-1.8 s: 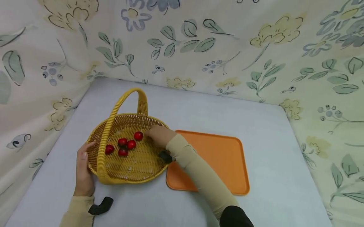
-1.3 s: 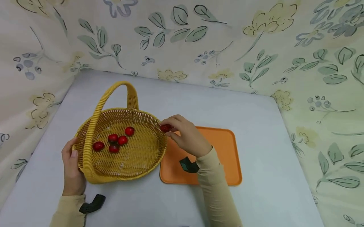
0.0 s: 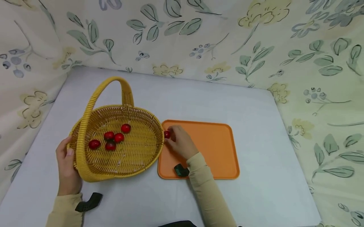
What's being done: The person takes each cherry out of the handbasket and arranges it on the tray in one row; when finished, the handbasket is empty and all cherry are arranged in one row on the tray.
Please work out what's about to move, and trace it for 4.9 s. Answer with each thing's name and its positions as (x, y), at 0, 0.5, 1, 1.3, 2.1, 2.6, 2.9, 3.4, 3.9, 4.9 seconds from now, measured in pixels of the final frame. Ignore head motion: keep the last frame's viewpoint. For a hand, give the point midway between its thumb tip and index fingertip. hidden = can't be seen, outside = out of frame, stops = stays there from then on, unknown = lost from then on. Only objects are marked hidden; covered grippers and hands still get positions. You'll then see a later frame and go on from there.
red cherry: (126, 129) (126, 129) (125, 129) (124, 129) (142, 116) (182, 127) (179, 134) (176, 134) stops
right hand: (166, 134) (151, 120) (118, 126) (120, 128) (140, 118) (180, 129) (178, 135) (174, 134) (174, 131) (111, 137)

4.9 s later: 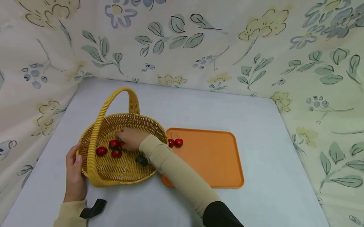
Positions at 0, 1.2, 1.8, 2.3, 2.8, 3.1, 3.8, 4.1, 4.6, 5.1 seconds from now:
red cherry: (122, 146) (127, 147) (177, 125) (191, 141) (188, 143) stops
red cherry: (114, 144) (114, 144) (114, 144) (114, 144) (114, 144) (114, 144) (114, 144) (114, 144) (116, 139) (118, 133)
right hand: (117, 144) (125, 147) (173, 127) (190, 142) (184, 143) (184, 144) (157, 134) (121, 142) (104, 146) (113, 138)

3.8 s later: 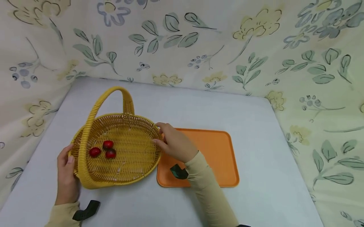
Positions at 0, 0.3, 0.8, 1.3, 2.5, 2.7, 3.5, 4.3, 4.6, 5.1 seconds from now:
red cherry: (108, 145) (108, 145) (110, 140) (112, 133) (191, 142) stops
red cherry: (111, 154) (111, 154) (111, 154) (111, 154) (111, 154) (111, 154) (111, 154) (110, 154) (110, 154) (130, 141)
right hand: (152, 134) (115, 143) (98, 147) (107, 138) (189, 143) (189, 144) (151, 138) (105, 156) (107, 157) (127, 144)

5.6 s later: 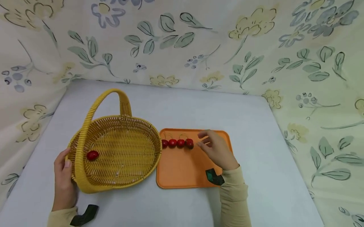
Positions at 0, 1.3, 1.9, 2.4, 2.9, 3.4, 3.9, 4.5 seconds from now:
red cherry: (191, 146) (197, 179) (198, 177) (204, 160) (199, 143) stops
right hand: (195, 140) (189, 144) (196, 179) (203, 162) (199, 144) (198, 145) (190, 135) (91, 157)

